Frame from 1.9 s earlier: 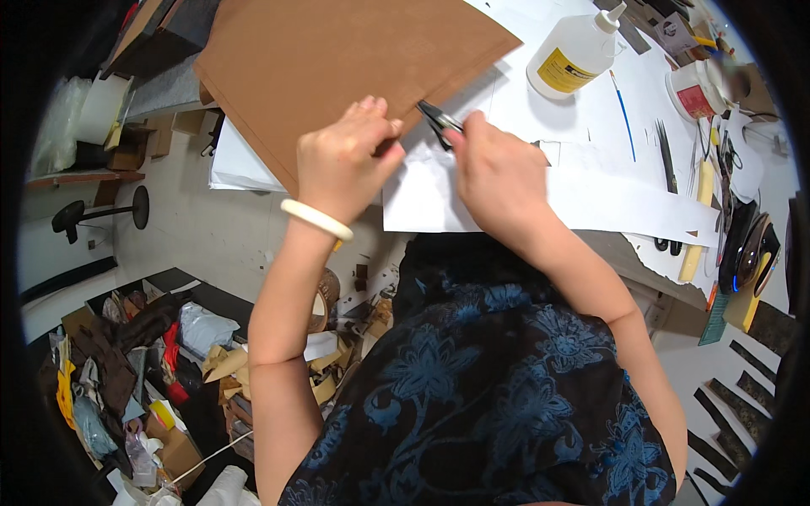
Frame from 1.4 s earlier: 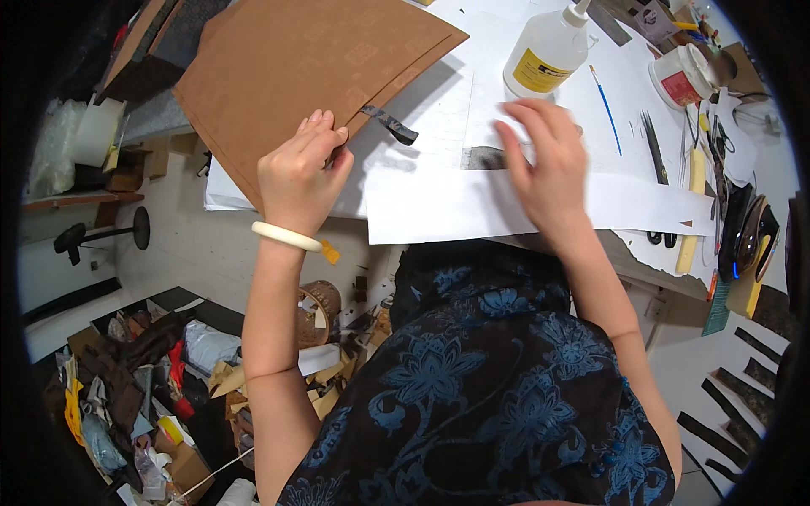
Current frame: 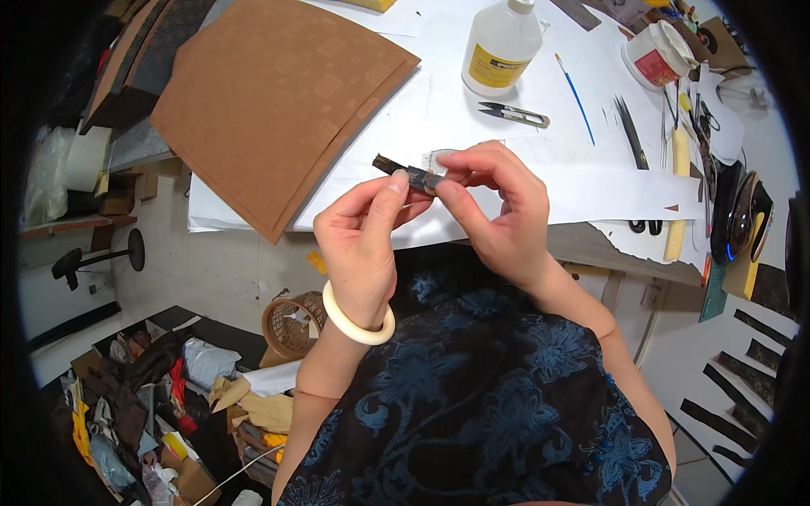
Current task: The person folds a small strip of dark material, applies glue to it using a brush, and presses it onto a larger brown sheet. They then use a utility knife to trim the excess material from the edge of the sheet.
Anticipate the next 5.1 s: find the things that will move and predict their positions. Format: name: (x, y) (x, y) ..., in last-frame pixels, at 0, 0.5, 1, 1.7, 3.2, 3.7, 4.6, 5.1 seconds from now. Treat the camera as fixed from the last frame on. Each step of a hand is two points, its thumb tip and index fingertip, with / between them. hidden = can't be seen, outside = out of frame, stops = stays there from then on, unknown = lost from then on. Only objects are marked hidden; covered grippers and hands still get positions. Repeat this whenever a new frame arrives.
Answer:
left hand: (391, 180)/(410, 175) (406, 176)/(418, 167) (409, 178)/(426, 168) (376, 172)/(400, 169) (369, 166)/(382, 160) (387, 163)/(388, 156) (388, 161)/(393, 157) (381, 177)/(392, 159)
right hand: (434, 188)/(443, 170) (449, 170)/(447, 167) (426, 166)/(428, 167) (424, 184)/(418, 183) (424, 183)/(418, 179) (423, 187)/(420, 179) (416, 178)/(411, 173) (424, 192)/(421, 178)

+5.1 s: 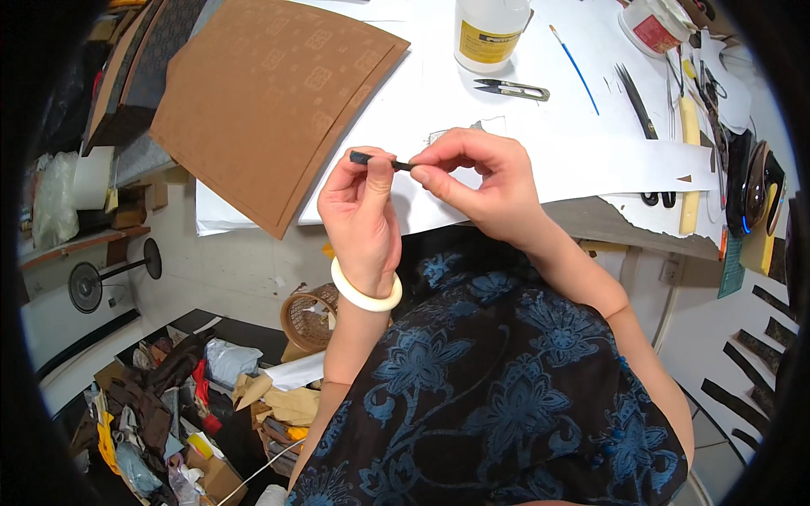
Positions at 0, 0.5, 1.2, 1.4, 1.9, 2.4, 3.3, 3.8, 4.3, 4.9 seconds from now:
large brown patterned sheet: (275, 97) (275, 97) (275, 97) (275, 97) (275, 97) (267, 103) (265, 103) (267, 109) stops
small dark strip: (385, 162) (412, 168) (389, 187) (396, 149) (404, 141) (398, 137) (374, 126) (344, 133) stops
left hand: (373, 164)/(384, 145) (381, 164)/(390, 161) (394, 182)/(395, 179) (360, 170)/(366, 165) (337, 173)/(331, 145) (322, 187)/(326, 192) (303, 161)/(316, 136) stops
right hand: (418, 176)/(415, 162) (433, 177)/(432, 152) (410, 192)/(408, 188) (408, 159)/(408, 159) (414, 151)/(416, 154) (407, 146)/(409, 151) (383, 132)/(386, 140) (350, 134)/(355, 144) (344, 133)/(347, 143) (344, 134)/(347, 143)

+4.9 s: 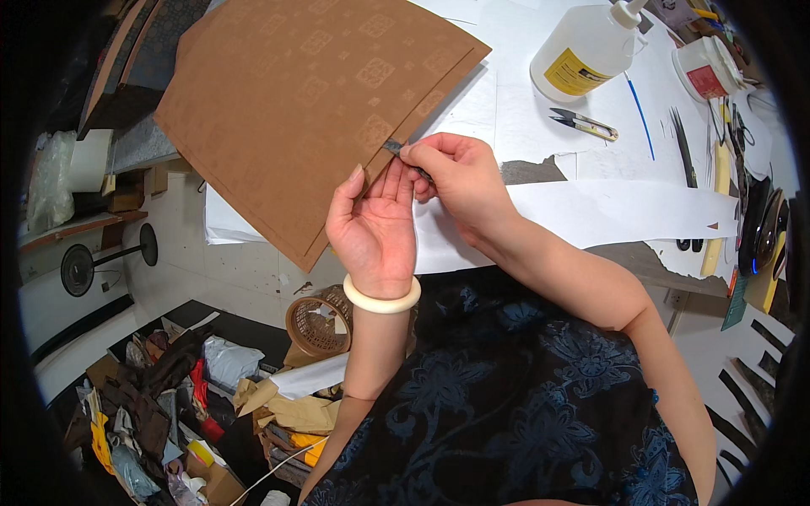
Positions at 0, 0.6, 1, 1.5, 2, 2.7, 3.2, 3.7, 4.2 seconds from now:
large brown patterned sheet: (313, 111) (312, 112) (312, 111) (313, 109) (312, 110) (306, 112) (312, 110) (312, 110) (299, 91)
small dark strip: (401, 152) (403, 151) (404, 150) (409, 162) (413, 164) (415, 158) (431, 177) (472, 188) (499, 184)
left hand: (350, 174)/(364, 143) (354, 174)/(366, 145) (355, 172)/(367, 145) (357, 172)/(367, 147) (359, 172)/(371, 151) (359, 170)/(376, 151) (402, 192)/(419, 170) (397, 208)/(396, 181) (264, 225)/(261, 217)
right hand: (405, 149)/(406, 160) (403, 146)/(404, 157) (404, 143)/(404, 155) (394, 140)/(399, 161) (393, 139)/(398, 159) (400, 140)/(402, 155) (441, 188)/(441, 187) (496, 199)/(492, 198) (667, 130)/(667, 130)

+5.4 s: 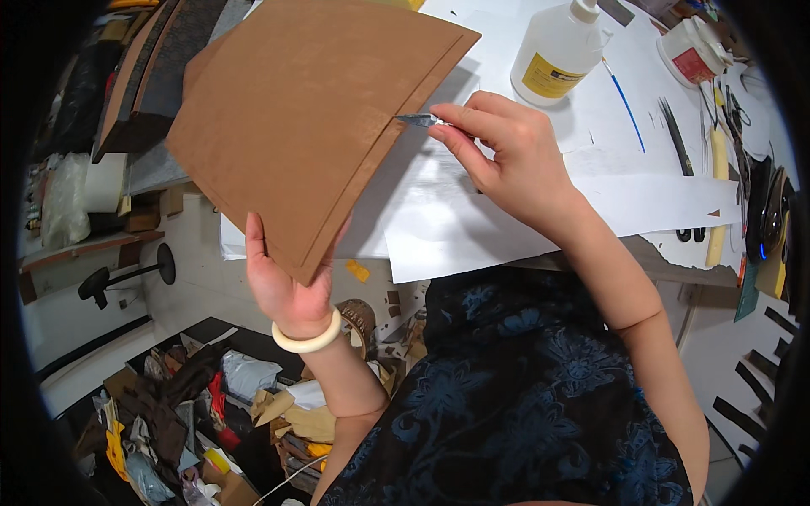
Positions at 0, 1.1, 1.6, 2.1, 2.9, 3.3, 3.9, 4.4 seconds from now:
large brown patterned sheet: (310, 120) (315, 109) (314, 106) (305, 123) (307, 131) (303, 138) (318, 135) (320, 138)
slim utility knife: (428, 121) (426, 112) (437, 103) (417, 129) (406, 125) (405, 126) (426, 147) (425, 146)
left hand: (250, 220)/(271, 182) (290, 216)/(298, 181) (276, 232)/(312, 172) (361, 155)/(375, 133) (367, 163)/(372, 136) (364, 167)/(367, 139) (384, 174)/(381, 143) (380, 173)/(393, 147)
right hand: (439, 134)/(442, 122) (431, 124)/(447, 120) (439, 109)/(456, 109) (416, 135)/(431, 134) (413, 135)/(422, 130) (414, 133)/(423, 125) (432, 153)/(446, 149) (432, 150)/(443, 144)

